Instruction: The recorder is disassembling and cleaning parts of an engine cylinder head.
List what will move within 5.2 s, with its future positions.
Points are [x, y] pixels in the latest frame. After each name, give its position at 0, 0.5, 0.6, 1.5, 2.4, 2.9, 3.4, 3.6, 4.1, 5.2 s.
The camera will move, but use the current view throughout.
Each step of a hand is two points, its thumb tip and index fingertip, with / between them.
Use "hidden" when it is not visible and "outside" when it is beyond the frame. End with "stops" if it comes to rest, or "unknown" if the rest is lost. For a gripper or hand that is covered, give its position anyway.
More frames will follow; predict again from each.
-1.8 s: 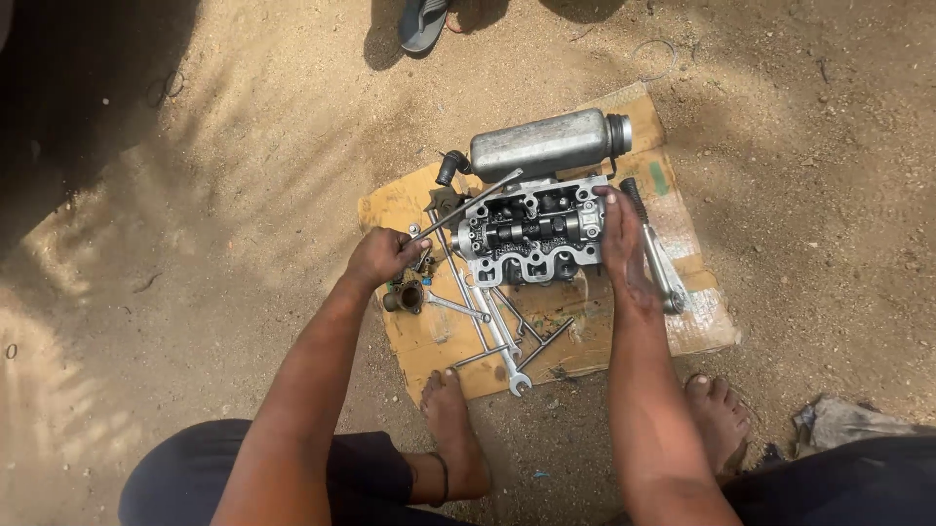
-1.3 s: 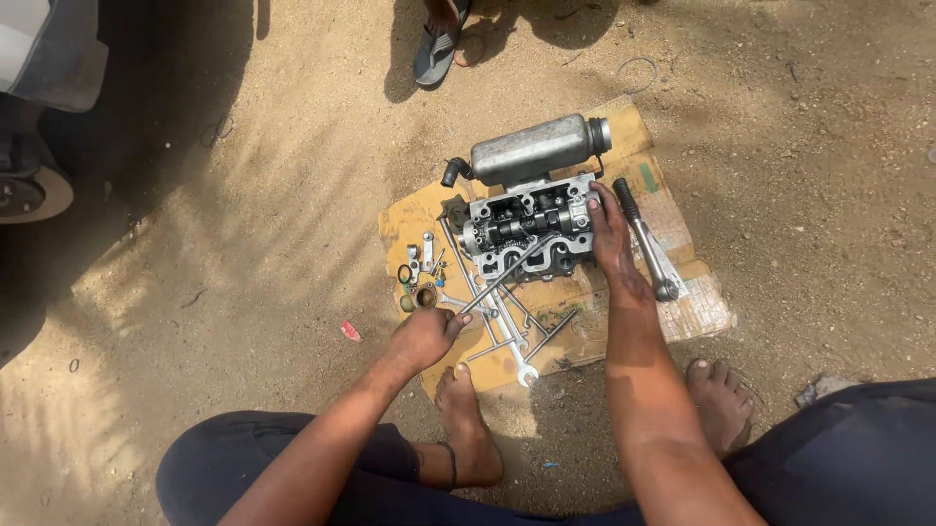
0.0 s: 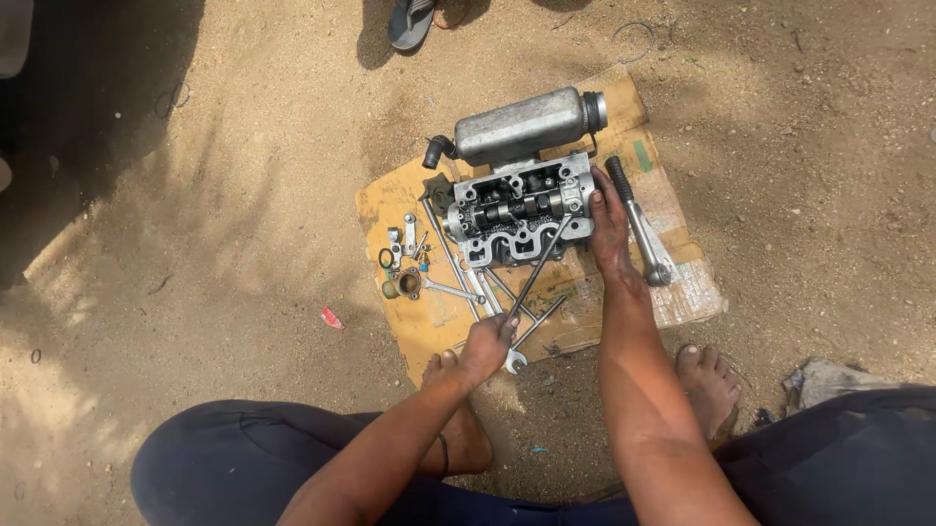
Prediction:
long screwdriver with dark handle: [532, 278] [534, 279] [532, 281] [531, 302] [522, 306] stops
aluminium camshaft bearing cap: [576, 196] [576, 196] [576, 196] [576, 196] [591, 188] [587, 185] [586, 182] [581, 178] [573, 188] [551, 268]
left hand: [516, 320]/[508, 334] [517, 320]/[508, 333] [512, 325]/[505, 335] [501, 318]/[489, 310] [565, 194]/[570, 175] [584, 215]/[579, 171] [585, 211]/[579, 160] [581, 206]/[574, 154] [575, 221]/[563, 166] [556, 293]/[558, 264]
right hand: [594, 188]/[593, 168] [574, 192]/[588, 167] [577, 192]/[588, 167] [604, 184]/[595, 167] [597, 212]/[608, 203] [596, 211]/[605, 201] [595, 208]/[605, 197] [595, 209]/[609, 192] [597, 203]/[616, 179] [580, 204]/[598, 178]

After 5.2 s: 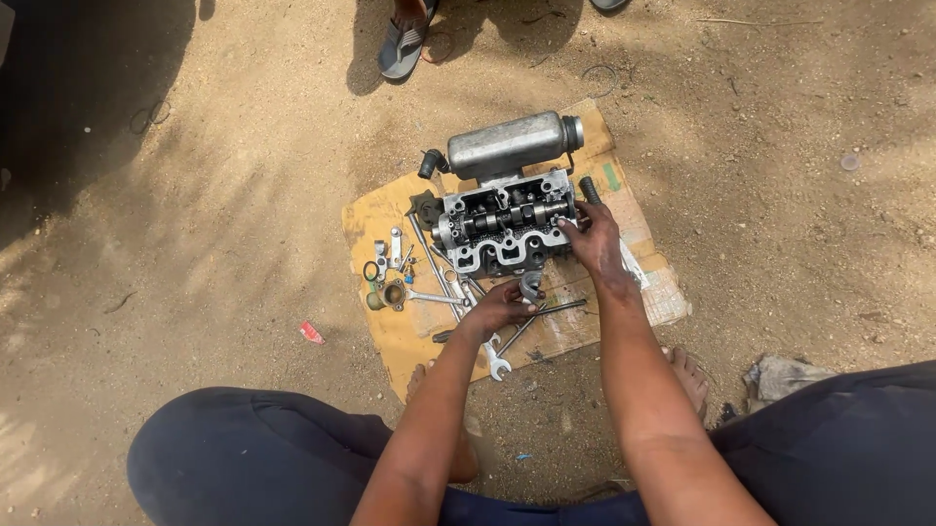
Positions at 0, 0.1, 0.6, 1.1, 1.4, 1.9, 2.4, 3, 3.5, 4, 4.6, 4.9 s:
aluminium camshaft bearing cap: [531, 286] [533, 287] [546, 293] [543, 293] [542, 296] [545, 286] [525, 290] [556, 284] [535, 270] [517, 271] [525, 266] [529, 264]
dirty grey rag: [790, 380] [790, 380] [790, 380] [790, 380] [790, 380] [790, 380] [790, 380] [790, 380] [790, 380] [790, 380] outside outside
left hand: [536, 309]/[537, 284] [539, 311]/[538, 284] [549, 315]/[551, 286] [547, 315]/[548, 286] [545, 319]/[549, 291] [535, 294]/[545, 288] [514, 279]/[524, 290] [556, 285]/[557, 284] [524, 260]/[535, 265] [508, 259]/[513, 260] [496, 255]/[509, 255] [487, 252]/[501, 252]
right hand: [559, 225]/[575, 202] [562, 225]/[578, 204] [571, 225]/[581, 214] [574, 224]/[581, 214] [571, 228]/[577, 217] [597, 243]/[596, 239] [551, 276]/[542, 279] [641, 295]/[641, 290] [920, 175]/outside [827, 399]/[831, 375] [813, 341]/[807, 329] [817, 341]/[813, 326]

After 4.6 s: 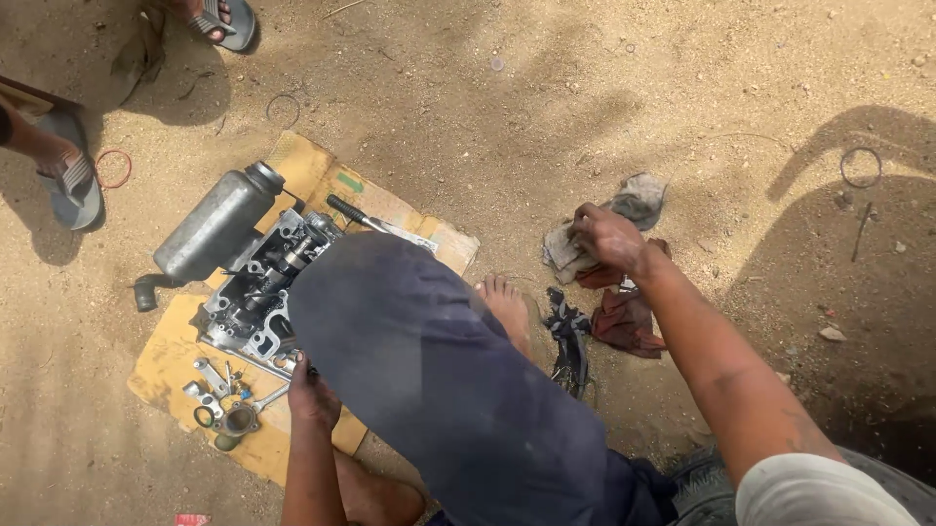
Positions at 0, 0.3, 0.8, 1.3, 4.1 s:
aluminium camshaft bearing cap: [349, 331] [350, 326] [353, 319] [371, 317] [269, 255]
dirty grey rag: [603, 229] [607, 227] [861, 107] hidden hidden
left hand: [303, 347]/[322, 335] [292, 352]/[314, 337] [333, 315]/[350, 311] [352, 315]/[366, 310] [233, 275]/[260, 235]
right hand: [582, 241]/[574, 235] [583, 240]/[575, 231] [485, 285]/[490, 281] [494, 316]/[495, 308] unknown

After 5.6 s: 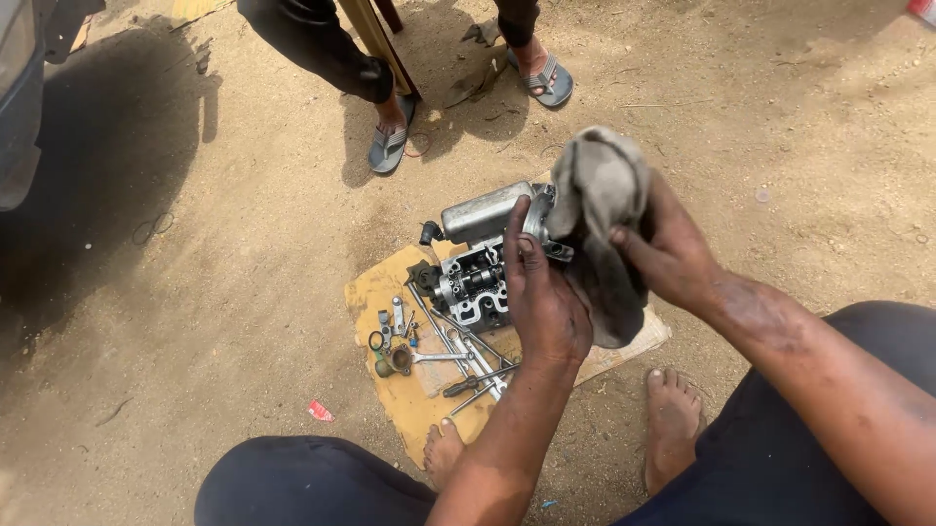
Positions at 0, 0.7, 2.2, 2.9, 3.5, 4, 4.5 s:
aluminium camshaft bearing cap: [548, 222] [616, 180] [567, 222] [589, 199] [527, 269] [494, 238] [484, 252]
dirty grey rag: [604, 222] [644, 170] [596, 227] [614, 215] [568, 278] [598, 219] [547, 324]
left hand: [520, 240]/[518, 202] [563, 274]/[585, 251] [563, 251]/[536, 211] [615, 277]/[550, 215] [531, 272]/[525, 204] [432, 242]/[467, 195] [406, 247]/[467, 223]
right hand: [618, 218]/[628, 149] [645, 181]/[646, 145] [598, 248]/[587, 209] [595, 216]/[589, 197] [554, 283]/[546, 265] [605, 236]/[598, 205] [594, 320]/[557, 312]

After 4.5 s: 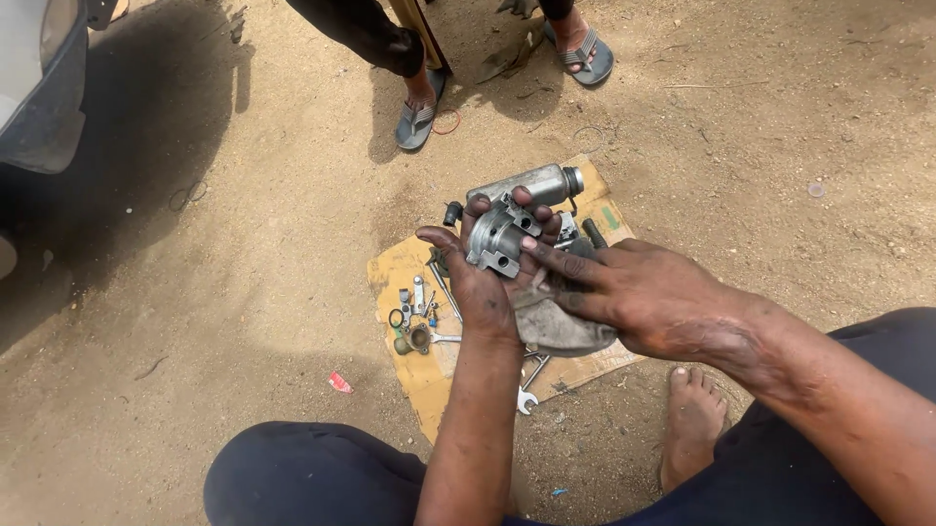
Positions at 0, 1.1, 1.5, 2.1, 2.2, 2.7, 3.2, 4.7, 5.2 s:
aluminium camshaft bearing cap: [502, 238] [597, 278] [595, 279] [591, 281] [615, 277] [562, 262] [573, 263] hidden hidden
dirty grey rag: [563, 314] [745, 135] [572, 259] [602, 249] [626, 235] [582, 223] [583, 227] hidden hidden
left hand: [422, 231]/[485, 207] [527, 258]/[610, 237] [506, 235]/[566, 216] [584, 292]/[599, 234] [647, 329]/[627, 247] [603, 268]/[558, 230] [542, 241]/[560, 249] [595, 239]/[586, 237] [615, 254]/[623, 242]
right hand: [612, 312]/[574, 302] [748, 111]/[741, 96] [581, 296]/[548, 247] [595, 278]/[578, 190] [613, 253]/[600, 181] [581, 253]/[574, 191] [572, 271]/[576, 201] unknown

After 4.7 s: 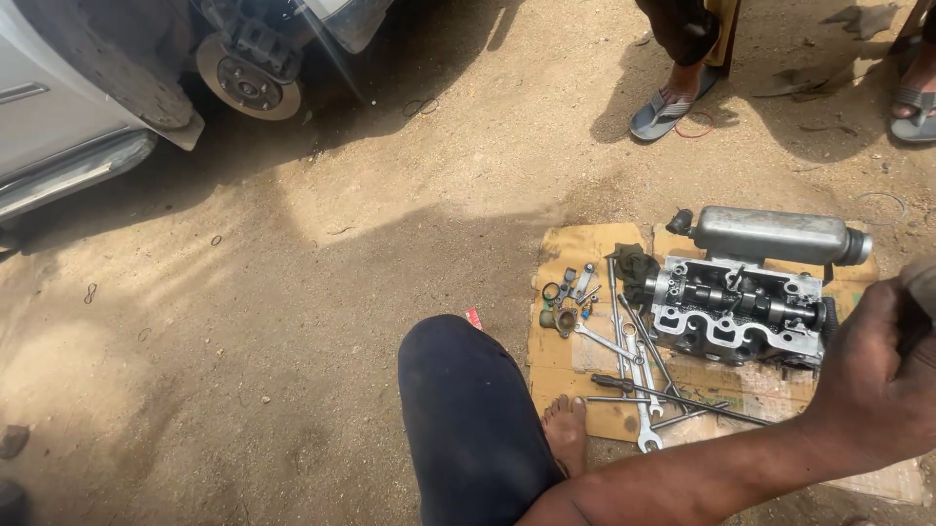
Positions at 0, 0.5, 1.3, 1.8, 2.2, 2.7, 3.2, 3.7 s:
aluminium camshaft bearing cap: hidden hidden [922, 378] [873, 336] [902, 316] [848, 349] [885, 411] [845, 381]
dirty grey rag: hidden hidden outside outside outside outside [915, 303] outside
left hand: outside/[914, 327] [931, 365]/outside outside [922, 416]/[903, 295] [922, 359]/[883, 260] [828, 327]/[927, 264] [905, 426]/[927, 359] [846, 368]/outside

